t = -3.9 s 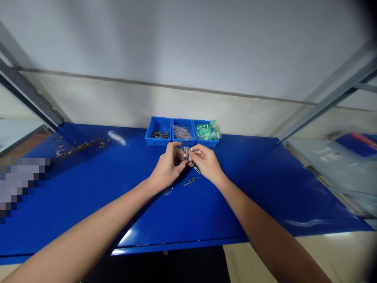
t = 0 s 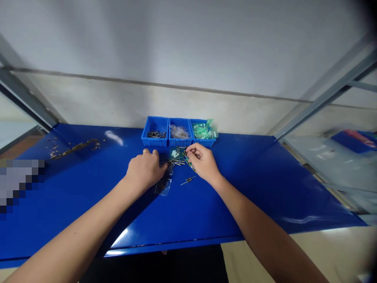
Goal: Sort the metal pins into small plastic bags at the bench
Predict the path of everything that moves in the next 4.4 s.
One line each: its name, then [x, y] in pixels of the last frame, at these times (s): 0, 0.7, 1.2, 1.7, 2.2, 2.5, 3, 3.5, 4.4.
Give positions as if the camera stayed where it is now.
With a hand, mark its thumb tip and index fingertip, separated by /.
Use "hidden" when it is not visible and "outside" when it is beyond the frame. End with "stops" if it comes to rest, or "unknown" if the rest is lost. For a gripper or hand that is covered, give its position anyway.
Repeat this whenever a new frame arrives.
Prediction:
small clear bag of pins: hidden [164, 172] [167, 169] [179, 157] [182, 152] stops
clear bag with copper-coloured pins: [163, 186] [171, 189] stops
left hand: [168, 162]/[156, 158] [159, 161]/[162, 156] [168, 152]/[167, 147] [176, 152]/[176, 151] [182, 154]/[181, 156] [180, 154]/[180, 155] [180, 152]/[180, 154] [183, 157]/[182, 150] [182, 157]/[177, 147]
right hand: [188, 153]/[187, 153] [187, 155]/[185, 155] [180, 161]/[178, 160] [180, 158]/[181, 160] [183, 154]/[186, 159] [183, 155]/[182, 155] [184, 152]/[184, 155] [181, 157]/[184, 150] [183, 155]/[185, 147]

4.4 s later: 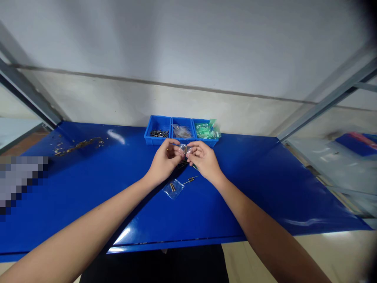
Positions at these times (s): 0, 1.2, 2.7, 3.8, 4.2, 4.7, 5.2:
left hand: [185, 156]/[180, 146] [174, 165]/[168, 154] [182, 150]/[179, 144] [182, 149]/[181, 153] [187, 155]/[186, 158] [185, 156]/[186, 157] [184, 154]/[181, 150]
right hand: [186, 154]/[188, 147] [193, 151]/[191, 148] [185, 155]/[188, 149] [189, 151]/[193, 156] [192, 150]/[195, 150] [190, 151]/[192, 152] [189, 150]/[191, 150]

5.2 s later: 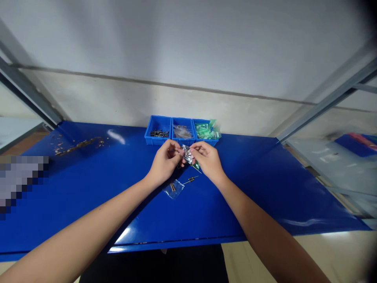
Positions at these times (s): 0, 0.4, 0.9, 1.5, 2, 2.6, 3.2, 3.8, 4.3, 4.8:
small clear bag of pins: [187, 154] [185, 136] hidden hidden hidden hidden hidden hidden hidden hidden
small green plastic bag: [179, 154] [179, 154] [179, 154] [182, 151] [184, 148] [186, 150] [185, 150] [188, 150] [187, 150] [196, 133]
left hand: [185, 154]/[181, 150] [181, 144]/[183, 134] [175, 150]/[181, 147] [178, 160]/[184, 155] [183, 149]/[181, 150] [185, 152]/[182, 151] [183, 151]/[182, 152] [186, 155]/[185, 151] [183, 151]/[181, 145] [182, 154]/[184, 145]
right hand: [190, 150]/[191, 150] [197, 147]/[198, 143] [198, 148]/[196, 145] [193, 152]/[191, 152] [187, 154]/[187, 151] [189, 150]/[192, 154] [192, 147]/[190, 152] [190, 151]/[194, 143] [190, 151]/[197, 146] [199, 144]/[197, 139]

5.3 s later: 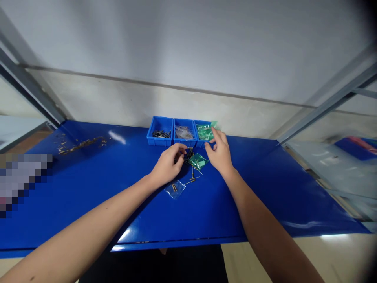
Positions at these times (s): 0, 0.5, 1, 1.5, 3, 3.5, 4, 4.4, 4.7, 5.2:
small green plastic bag: [199, 161] [199, 161] [198, 160] [205, 155] [188, 152] stops
bunch of metal pins: [188, 156] [188, 156] [188, 156] [188, 156] hidden hidden hidden [178, 150] [177, 152] [183, 156]
left hand: [183, 156]/[188, 150] [183, 162]/[185, 153] [188, 168]/[189, 151] [170, 153]/[178, 145] [187, 167]/[184, 164] [185, 166]/[180, 165] [184, 161]/[181, 162] [183, 146]/[177, 153] [181, 138]/[175, 149] [196, 162]/[189, 165]
right hand: [208, 144]/[211, 127] [200, 150]/[196, 151] [194, 166]/[193, 156] [203, 156]/[201, 154] [192, 160]/[188, 156] [193, 160]/[188, 157] [194, 159]/[188, 156] [192, 150]/[190, 153] [192, 145]/[180, 154] [196, 146]/[188, 156]

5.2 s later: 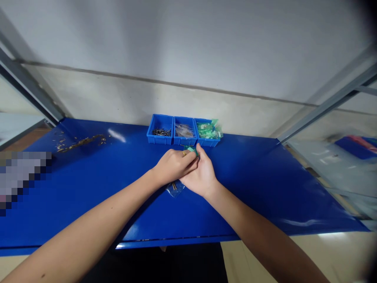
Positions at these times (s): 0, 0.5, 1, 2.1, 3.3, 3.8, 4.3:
bunch of metal pins: [183, 153] [188, 157] [192, 160] [191, 167] hidden [164, 124] [160, 132]
left hand: [196, 161]/[190, 164] [198, 162]/[192, 161] [187, 149]/[184, 141] [168, 134]/[172, 143] [173, 140]/[170, 152] stops
right hand: [196, 144]/[188, 154] [189, 153]/[185, 152] [197, 148]/[192, 147] [187, 155]/[182, 160] [169, 125]/[178, 137] [157, 118]/[158, 116] [155, 122]/[155, 125]

